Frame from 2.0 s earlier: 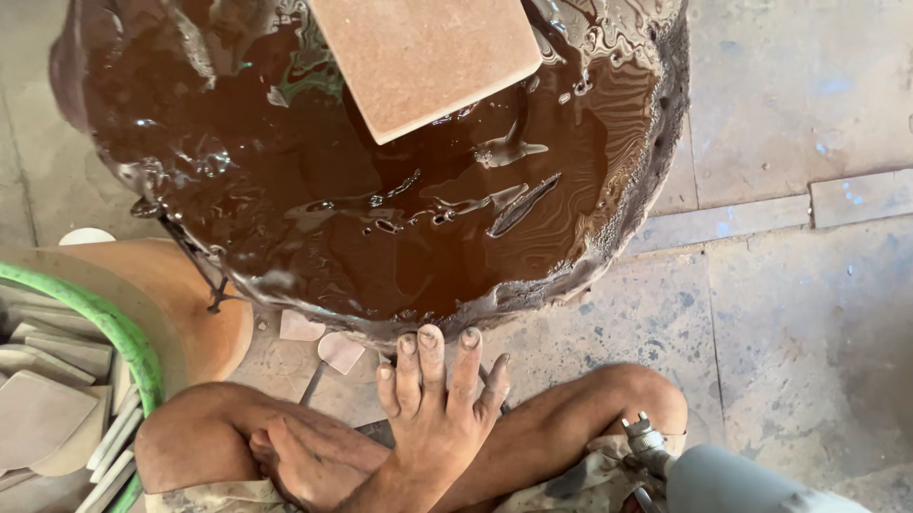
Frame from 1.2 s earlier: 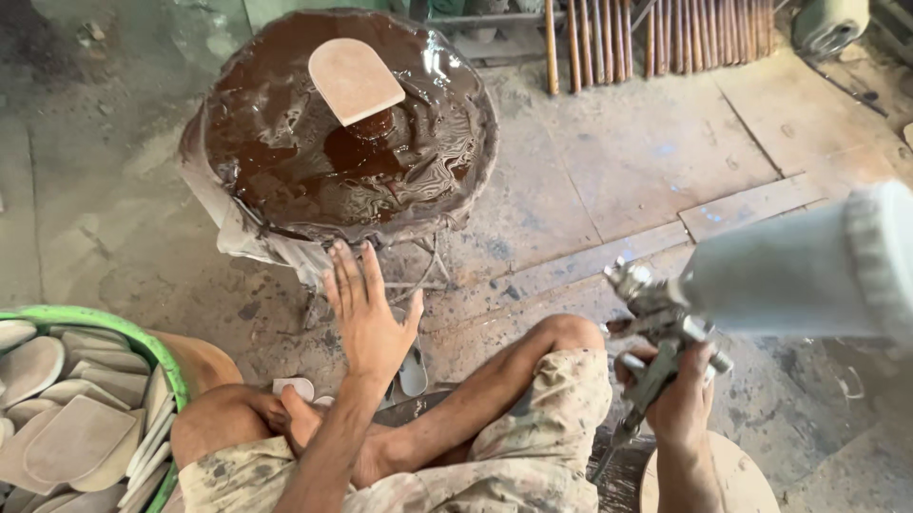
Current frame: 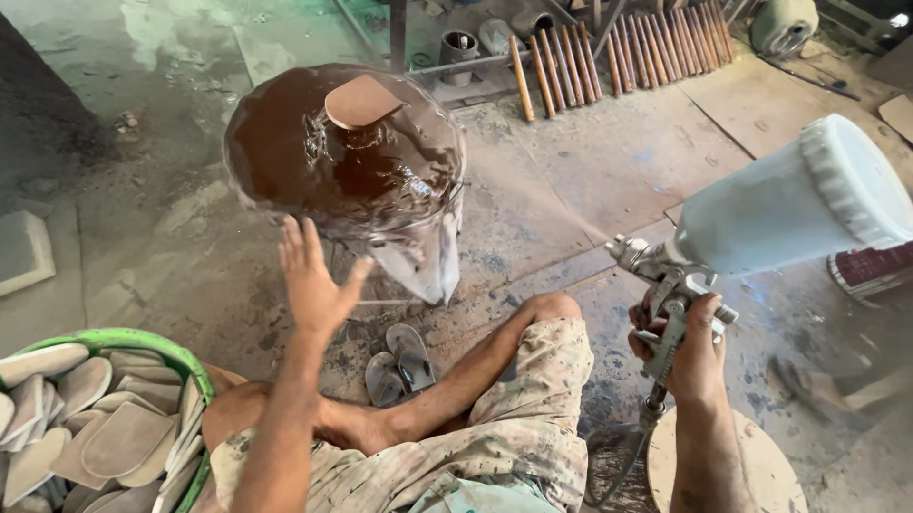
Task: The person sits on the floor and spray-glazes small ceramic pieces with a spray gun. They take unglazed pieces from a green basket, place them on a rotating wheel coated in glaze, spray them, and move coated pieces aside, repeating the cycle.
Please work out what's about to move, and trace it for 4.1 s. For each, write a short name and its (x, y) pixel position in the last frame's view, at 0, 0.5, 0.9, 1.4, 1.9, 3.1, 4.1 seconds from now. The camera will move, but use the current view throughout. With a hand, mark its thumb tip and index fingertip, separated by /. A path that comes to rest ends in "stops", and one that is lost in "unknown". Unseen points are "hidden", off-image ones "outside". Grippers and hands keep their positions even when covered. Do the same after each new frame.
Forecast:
spray gun with plastic cup: (713, 254) (732, 252) (688, 227) (644, 171) (620, 123) (587, 290) (591, 305)
arch-shaped tile: (362, 101) (347, 85) (338, 94) (314, 92) (280, 116) hidden hidden
arch-shaped tile: hidden hidden hidden hidden hidden (114, 377) (330, 104)
left hand: (368, 263)/(304, 220) (455, 281)/(421, 228) (348, 269)/(300, 223) (389, 283)/(359, 237) (398, 303)/(373, 257) (110, 373)/(72, 366) (343, 118)/(296, 105)
right hand: (723, 300)/(659, 300) (753, 299)/(675, 292) (696, 270)/(639, 270) (662, 222)/(598, 234) (644, 163)/(594, 188) (583, 335)/(577, 353) (586, 343)/(576, 367)

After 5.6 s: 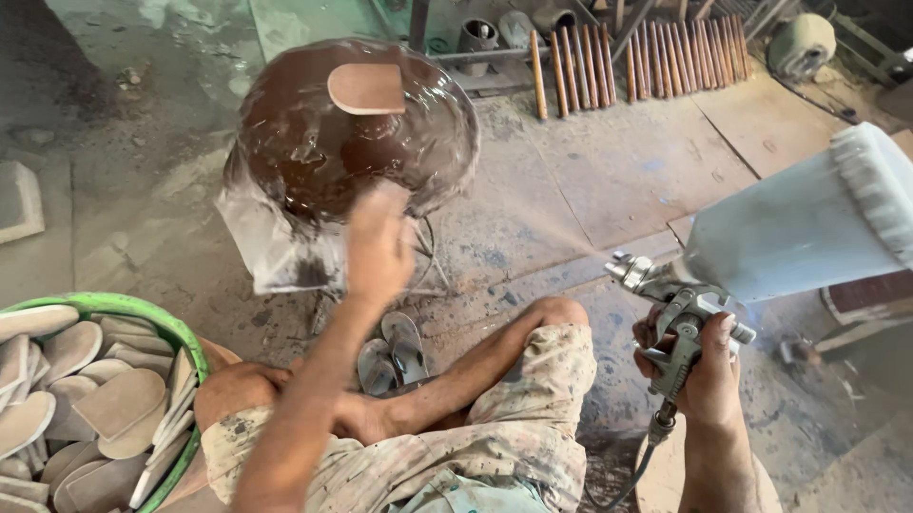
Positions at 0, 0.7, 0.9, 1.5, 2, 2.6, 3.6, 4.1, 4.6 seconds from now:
spray gun with plastic cup: (720, 271) (735, 274) (746, 251) (696, 219) (698, 120) (608, 226) (602, 285) stops
arch-shaped tile: (367, 88) (388, 76) (382, 68) (362, 60) (352, 59) hidden (352, 58) (352, 58) hidden
arch-shaped tile: (120, 402) (120, 402) (120, 402) (120, 402) (120, 402) (120, 402) (128, 269) (245, 125) (251, 104)
left hand: (408, 224)/(402, 194) (387, 245)/(357, 210) (439, 260)/(419, 219) (361, 241)/(327, 198) (406, 250)/(374, 209) (186, 338)/(137, 329) (105, 285)/(95, 281) (249, 158)/(209, 133) (254, 134)/(208, 114)
right hand: (736, 316)/(667, 309) (753, 311)/(677, 307) (756, 297)/(680, 288) (709, 264)/(631, 258) (719, 162)/(656, 184) (609, 240)/(600, 214) (592, 325)/(582, 346) stops

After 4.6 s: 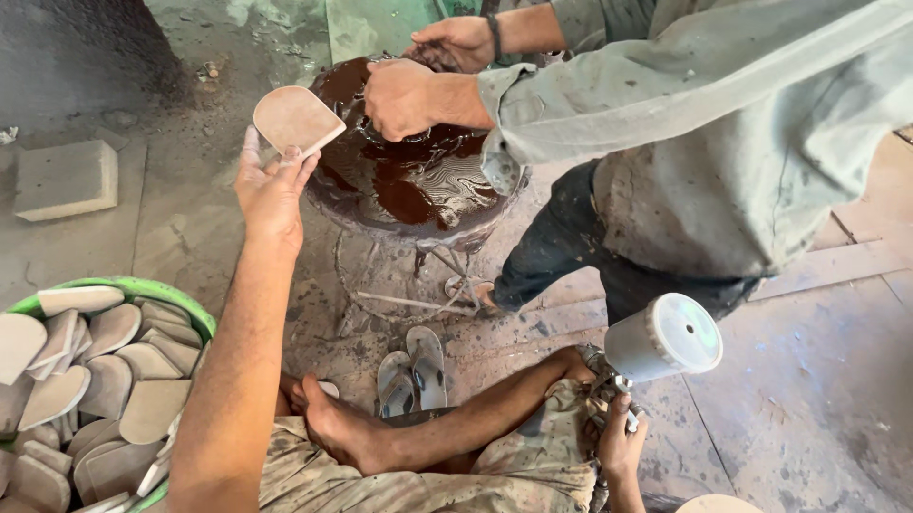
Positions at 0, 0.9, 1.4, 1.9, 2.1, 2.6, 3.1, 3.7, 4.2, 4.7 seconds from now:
spray gun with plastic cup: (645, 351) (644, 352) (650, 351) (693, 351) (759, 344) (800, 366) (808, 368) (806, 382) (794, 339) (783, 244)
brown glaze-coated turntable: (414, 160) (414, 160) (414, 160) (407, 149) (404, 150) (402, 153) (392, 160) (399, 167) (403, 159) (397, 155)
arch-shaped tile: (297, 121) (337, 114) (402, 88) (402, 87) (403, 90) (400, 96) (406, 105) (427, 107) (432, 91) (428, 88)
left hand: (297, 150)/(257, 125) (328, 143)/(297, 117) (390, 102)/(368, 85) (317, 182)/(296, 164) (317, 190)/(301, 170) (361, 241)/(338, 214) (495, 294)/(471, 253) (319, 226)/(300, 199) (361, 262)/(339, 223) (448, 290)/(430, 251)
right hand: (625, 395)/(605, 412) (626, 396)/(601, 411) (626, 397)/(606, 414) (686, 390)/(640, 394) (760, 399)/(697, 379) (817, 413)/(717, 400) (830, 428)/(732, 398) (829, 437)/(734, 404) (801, 387)/(714, 361) (824, 289)/(724, 278)

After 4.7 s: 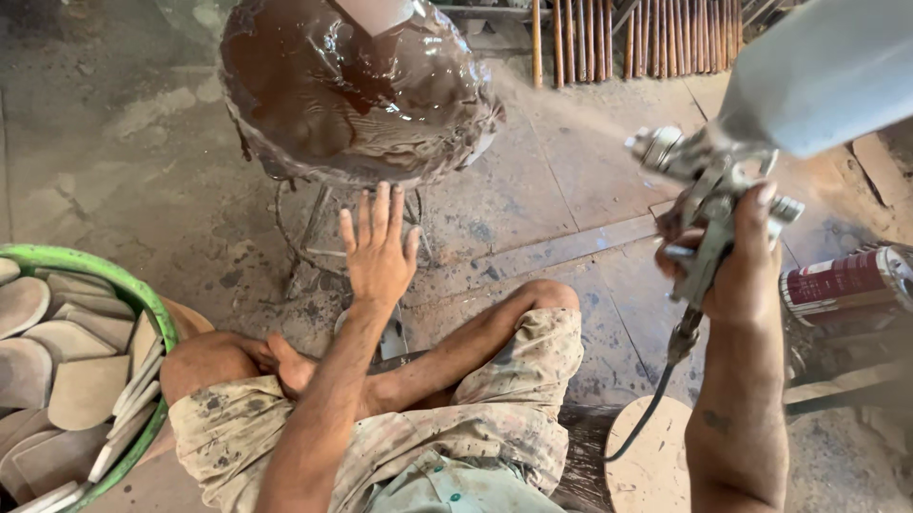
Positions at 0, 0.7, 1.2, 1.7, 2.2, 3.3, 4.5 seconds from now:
spray gun with plastic cup: (742, 154) (657, 245) (607, 263) (616, 268) (595, 265) (572, 268) (585, 273)
brown glaze-coated turntable: (357, 83) (372, 95) stops
arch-shaped tile: (375, 11) hidden hidden hidden (426, 7) hidden hidden
arch-shaped tile: hidden outside outside outside outside (53, 344) (382, 13)
arch-shaped tile: hidden hidden hidden hidden hidden (75, 376) (342, 25)
left hand: (417, 230)/(396, 190) (268, 271)/(219, 249) (81, 354)/outside (35, 325)/outside (29, 290)/outside (100, 354)/(27, 348) outside/(315, 6)
right hand: (776, 189)/(687, 192) (655, 195)/(635, 186) (594, 304)/(585, 298) (602, 304)/(605, 303) (582, 310)/(573, 321) (562, 311)/(550, 331) (574, 316)/(558, 333)

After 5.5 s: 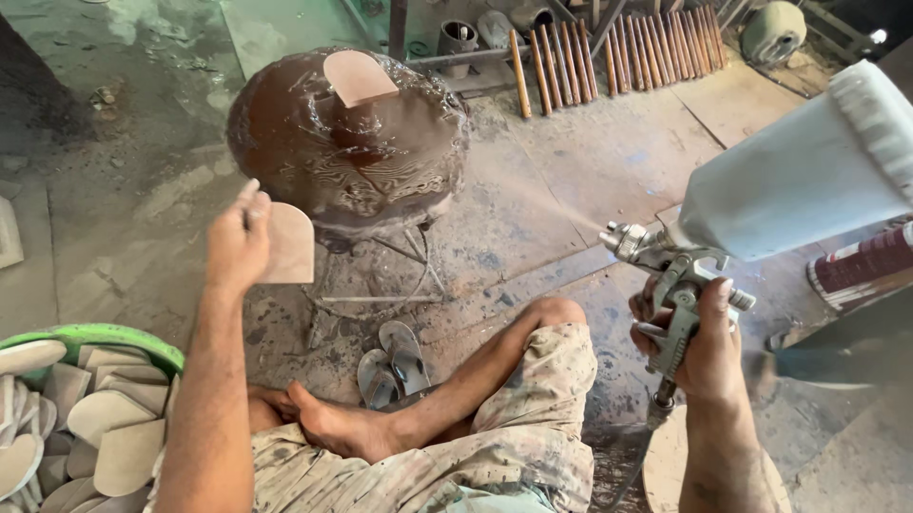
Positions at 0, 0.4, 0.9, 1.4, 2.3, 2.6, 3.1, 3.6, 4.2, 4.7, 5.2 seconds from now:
spray gun with plastic cup: (713, 239) (725, 243) (735, 231) (741, 258) (749, 247) (730, 244) (719, 155) (676, 192) (592, 304) (572, 316) (563, 318)
brown glaze-coated turntable: (348, 143) (349, 143) (343, 141) (333, 146) (349, 146) (350, 141) (344, 140) (370, 151) stops
arch-shaped tile: (358, 77) (352, 76) (338, 79) (341, 92) (366, 94) (367, 85) (363, 81) (365, 82) hidden hidden hidden
arch-shaped tile: (281, 244) (347, 282) (459, 284) (366, 308) (331, 296) (339, 293) (395, 300) (340, 344) (248, 309) (262, 218) (228, 139)
left hand: (262, 197)/(255, 185) (340, 242)/(326, 244) (468, 247)/(452, 246) (375, 288)/(354, 297) (313, 266)/(308, 272) (332, 264)/(319, 264) (385, 277)/(375, 282) (325, 342)/(310, 325) (247, 327)/(227, 305) (283, 255)/(245, 224) (241, 170)/(193, 141)
right hand: (735, 278)/(661, 279) (750, 278)/(663, 276) (760, 285)/(683, 283) (767, 294)/(681, 301) (767, 289)/(693, 283) (757, 283)/(667, 272) (751, 190)/(677, 209) (670, 237)/(626, 229) (583, 342)/(573, 359) (568, 347)/(567, 347) (565, 348)/(562, 345)

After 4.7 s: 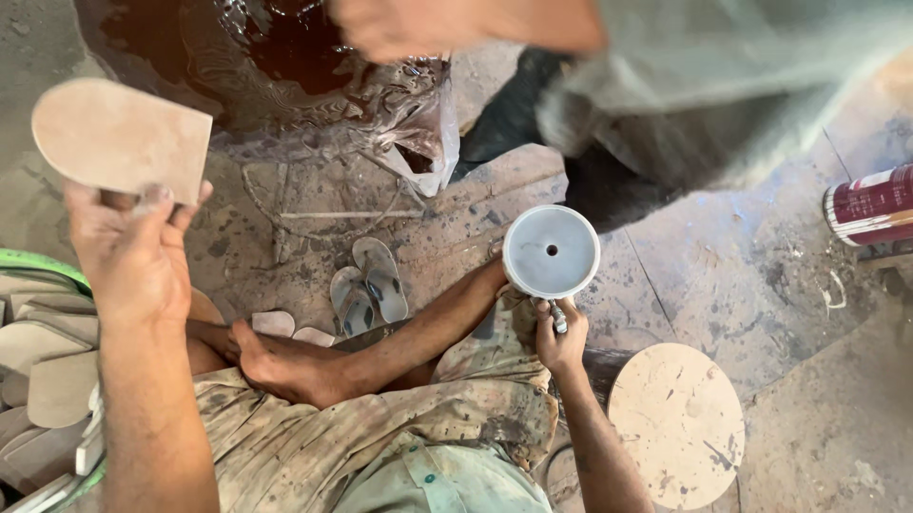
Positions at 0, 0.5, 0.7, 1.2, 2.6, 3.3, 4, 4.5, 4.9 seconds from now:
spray gun with plastic cup: (551, 264) (541, 264) (539, 262) (549, 259) (777, 214) (796, 196) (798, 249) (804, 209) (838, 92)
brown glaze-coated turntable: (271, 64) (271, 64) (271, 64) (271, 64) (219, 26) (210, 14) (202, 25) (224, 29) (236, 29)
arch-shaped tile: (123, 140) (55, 11) outside outside outside outside outside outside outside
left hand: (163, 194)/(102, 147) (86, 63)/(1, 11) (139, 3)/outside outside (399, 191)/(364, 142) (380, 213)/(307, 158) (288, 199)/(233, 129) (384, 181)/(393, 127) (427, 154)/(423, 98)
right hand: (542, 300)/(541, 297) (538, 299)/(537, 294) (538, 298)/(538, 292) (543, 298)/(546, 295) (802, 275)/(691, 252) (828, 259)/(706, 236) (826, 319)/(693, 256) (830, 279)/(706, 260) (891, 170)/(746, 166)

